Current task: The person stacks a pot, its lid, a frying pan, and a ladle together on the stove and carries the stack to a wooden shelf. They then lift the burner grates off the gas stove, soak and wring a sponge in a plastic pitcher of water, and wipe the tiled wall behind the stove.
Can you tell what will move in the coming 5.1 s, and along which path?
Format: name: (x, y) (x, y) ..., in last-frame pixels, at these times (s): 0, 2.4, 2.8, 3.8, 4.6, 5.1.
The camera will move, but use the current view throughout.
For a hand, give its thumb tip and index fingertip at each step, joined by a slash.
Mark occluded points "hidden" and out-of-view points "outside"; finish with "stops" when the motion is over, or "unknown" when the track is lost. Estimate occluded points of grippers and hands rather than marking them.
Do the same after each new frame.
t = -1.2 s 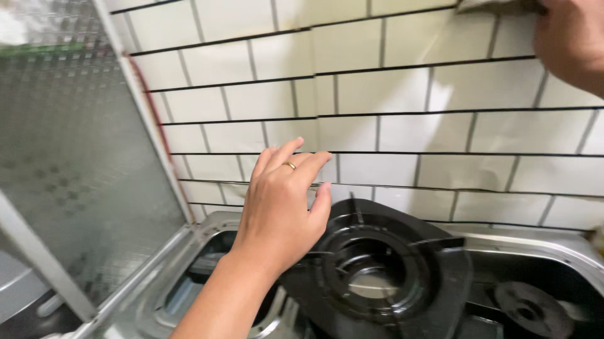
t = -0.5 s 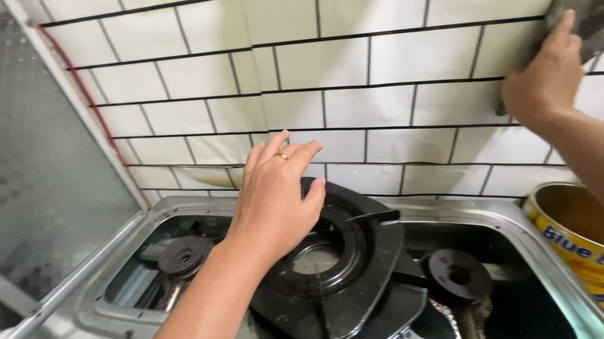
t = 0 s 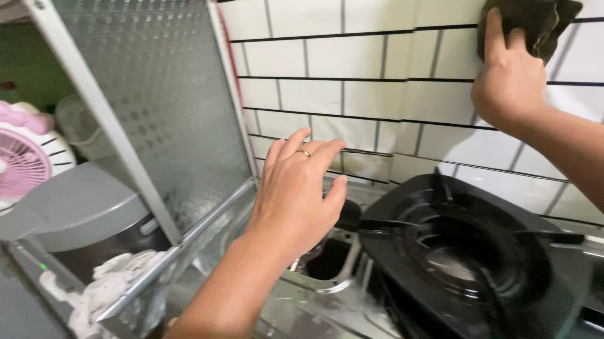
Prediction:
dark olive-green sponge cloth: (527, 25) hidden outside (482, 134) (408, 128) (351, 131)
left hand: (341, 179)/(340, 146) (556, 211)/(566, 173) (487, 200)/(493, 164) (307, 176)/(308, 147) (255, 177)/(256, 153) (206, 179)/(208, 161)

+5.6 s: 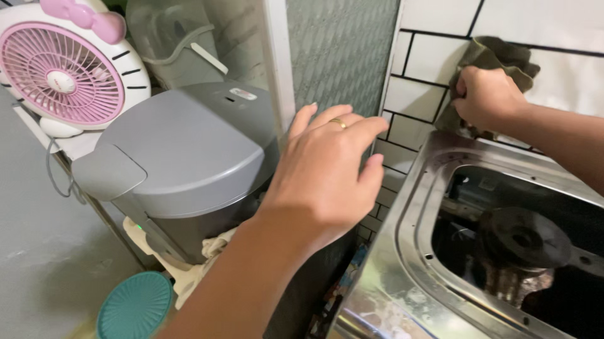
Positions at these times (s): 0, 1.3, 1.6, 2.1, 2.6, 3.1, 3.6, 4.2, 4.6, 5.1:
dark olive-green sponge cloth: (485, 80) (538, 116) (588, 122) outside outside outside outside (486, 93) (421, 116) (479, 128)
left hand: (373, 157)/(380, 124) (421, 172)/(424, 138) (451, 177)/(453, 137) (507, 198)/(510, 149) outside outside outside (469, 184)/(467, 157) (388, 179)/(390, 159) (405, 171)/(410, 150)
right hand: (459, 105)/(465, 95) (564, 136)/(546, 143) outside outside outside outside outside (513, 81)/(507, 67) (444, 135)/(424, 137) (512, 154)/(514, 157)

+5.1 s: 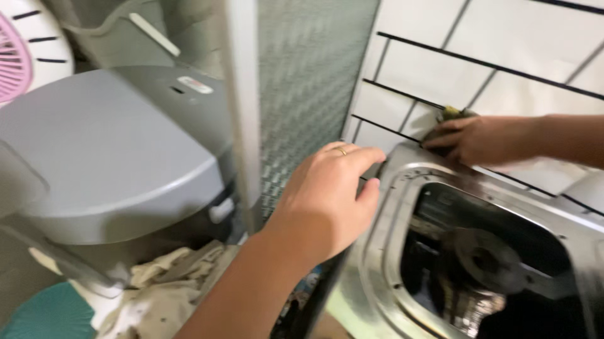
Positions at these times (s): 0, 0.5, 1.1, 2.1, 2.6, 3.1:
dark olive-green sponge cloth: (447, 132) (574, 181) outside outside outside outside
left hand: (374, 181)/(380, 156) (480, 193)/(482, 160) outside outside outside outside
right hand: (477, 162)/(478, 164) outside outside outside outside outside

